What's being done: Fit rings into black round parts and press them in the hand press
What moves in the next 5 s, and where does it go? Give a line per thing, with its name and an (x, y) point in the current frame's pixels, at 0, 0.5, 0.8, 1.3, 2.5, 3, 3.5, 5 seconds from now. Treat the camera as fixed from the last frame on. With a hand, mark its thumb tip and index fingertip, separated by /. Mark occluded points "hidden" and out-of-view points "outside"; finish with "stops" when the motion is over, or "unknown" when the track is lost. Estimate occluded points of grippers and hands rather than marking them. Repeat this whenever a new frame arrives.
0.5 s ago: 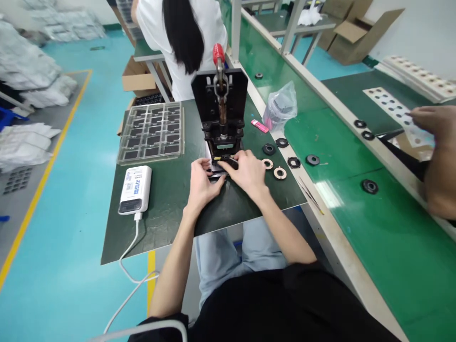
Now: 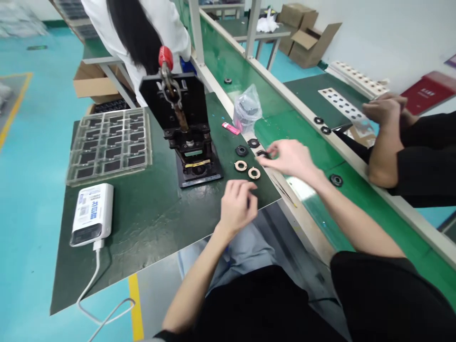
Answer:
thin white stick tool: hidden hidden hidden (213, 161) (229, 190) (220, 196) (211, 202) (208, 201)
black round part: (264, 155) (345, 142) (342, 144) (335, 148) (335, 148) (335, 148) (335, 148) hidden
left hand: (247, 192)/(255, 189) (295, 171)/(297, 165) (289, 173)/(298, 167) (200, 211)/(202, 203) (216, 217)/(207, 201) (215, 217)/(202, 196) (212, 217)/(201, 197) (219, 218)/(202, 200)
right hand: (257, 158)/(270, 157) (336, 146)/(342, 149) (346, 128)/(335, 136) (206, 162)/(208, 169) (212, 199)/(215, 204) (208, 203)/(210, 208) (205, 204)/(208, 211) (219, 196)/(202, 196)

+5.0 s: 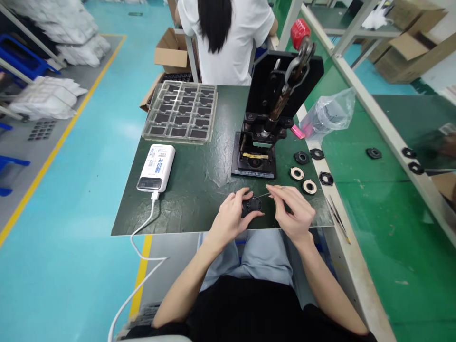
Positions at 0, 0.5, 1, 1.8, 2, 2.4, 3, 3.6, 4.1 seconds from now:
hand press lever with red grip: (300, 33) (300, 33) (300, 33) (300, 33) (300, 33) (300, 33) outside (338, 24) (300, 30)
thin white stick tool: (265, 195) (263, 195) (279, 192) (300, 188) (323, 189) hidden hidden hidden hidden
black round part: (252, 205) (253, 205) (251, 206) (255, 166) (257, 160) stops
left hand: (261, 214)/(252, 190) (261, 214)/(252, 190) (255, 211)/(252, 190) (261, 173)/(250, 153) (262, 163)/(254, 148) (259, 171)/(243, 151) (259, 172)/(235, 157) (259, 171)/(235, 159) (252, 173)/(237, 161)
right hand: (276, 194)/(264, 188) (269, 197)/(265, 186) (258, 195)/(259, 206) (296, 188)/(287, 182) (305, 182)/(297, 178) outside/(328, 37) outside (316, 39)/(312, 41) (263, 150)/(271, 159)

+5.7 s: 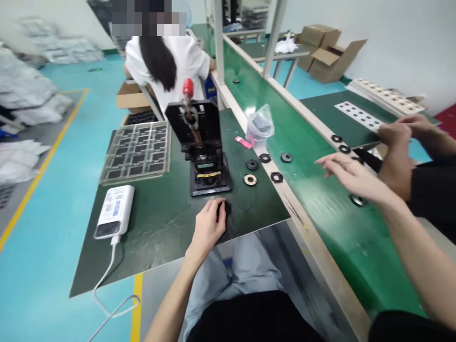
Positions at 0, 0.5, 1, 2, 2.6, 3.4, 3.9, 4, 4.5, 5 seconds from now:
thin white stick tool: hidden (218, 170) (217, 170) (229, 200) (232, 200) (248, 188) (220, 206) (218, 208) (217, 209) (257, 215)
black round part with pale ring: (219, 211) (218, 217) (218, 216) (221, 216) (220, 215) (222, 217) (221, 218) (221, 218) (222, 218) (218, 220)
left hand: (223, 206)/(226, 200) (219, 224)/(217, 208) (220, 224)/(216, 207) (227, 221)/(218, 205) (225, 222)/(215, 205) (224, 221)/(216, 208) stops
right hand: (320, 161)/(314, 165) (204, 170)/(212, 180) (204, 174)/(205, 179) (219, 203)/(222, 205) (226, 204)/(225, 207) (244, 190)/(238, 190) (227, 205)/(217, 201) (226, 206)/(215, 205) (226, 208)/(213, 208) (220, 210)/(220, 215)

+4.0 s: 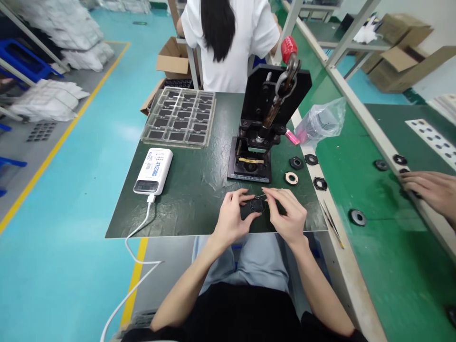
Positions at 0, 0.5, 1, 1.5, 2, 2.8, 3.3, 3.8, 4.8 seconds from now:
thin white stick tool: (262, 196) (261, 197) (306, 215) (361, 237) (430, 265) (351, 234) hidden hidden hidden
black round part with pale ring: (254, 206) (255, 207) (252, 208) (251, 208) (252, 202) (256, 199) (250, 164) stops
black round part: (358, 218) (358, 218) (358, 218) (358, 218) (358, 218) (349, 226) (285, 205) stops
left hand: (256, 213)/(251, 194) (255, 213)/(251, 194) (254, 212)/(250, 195) (253, 212)/(250, 199) (255, 209)/(248, 193) (258, 206)/(249, 187) (249, 171)/(245, 155) (246, 176)/(232, 156) (249, 177)/(233, 162)
right hand: (271, 196)/(260, 192) (270, 198)/(257, 194) (261, 198)/(259, 203) (259, 196)/(259, 205) (426, 257)/(406, 250) (333, 228)/(351, 218) (338, 189)/(329, 179) (276, 18)/(275, 67) (306, 19)/(293, 76)

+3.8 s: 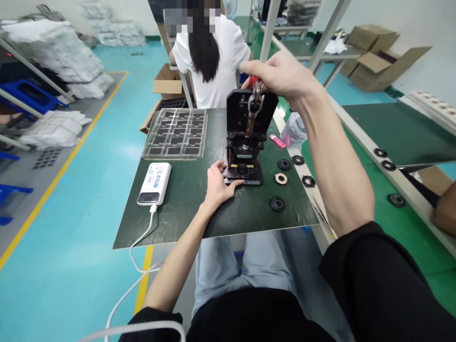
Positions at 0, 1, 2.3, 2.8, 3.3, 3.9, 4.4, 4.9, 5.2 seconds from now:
thin white stick tool: hidden hidden hidden (412, 134) (283, 180) (251, 162) (247, 165) (265, 197) (265, 200)
black round part with pale ring: (242, 172) (242, 172) (381, 141) (384, 148) (385, 164) stops
black round part: (277, 204) (277, 204) (277, 203) (258, 205) (240, 208) stops
left hand: (240, 181)/(224, 164) (242, 182)/(226, 169) (284, 207)/(291, 193) (264, 204)/(270, 197) (244, 212)/(239, 197) stops
right hand: (240, 58)/(248, 89) (263, 57)/(264, 94) (374, 142)/(379, 146) (395, 145)/(386, 138) (278, 177)/(267, 180) (243, 160)/(244, 174) (241, 162)/(239, 167) (254, 198)/(256, 205) (255, 200)/(257, 209)

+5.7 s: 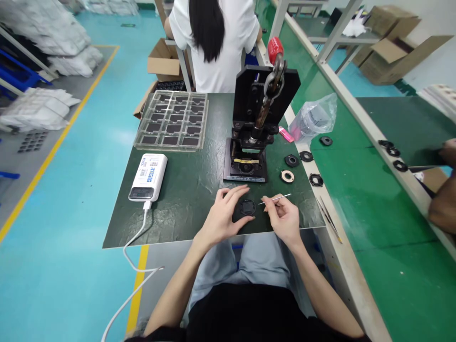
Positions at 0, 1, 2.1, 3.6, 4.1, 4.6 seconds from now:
thin white stick tool: (275, 199) (257, 200) hidden (260, 200) (307, 208) (368, 218)
right hand: (264, 199)/(265, 208) (254, 199)/(256, 210) (274, 186)/(261, 185) (258, 203)/(261, 190) (253, 202)/(256, 212) (344, 203)/(337, 200)

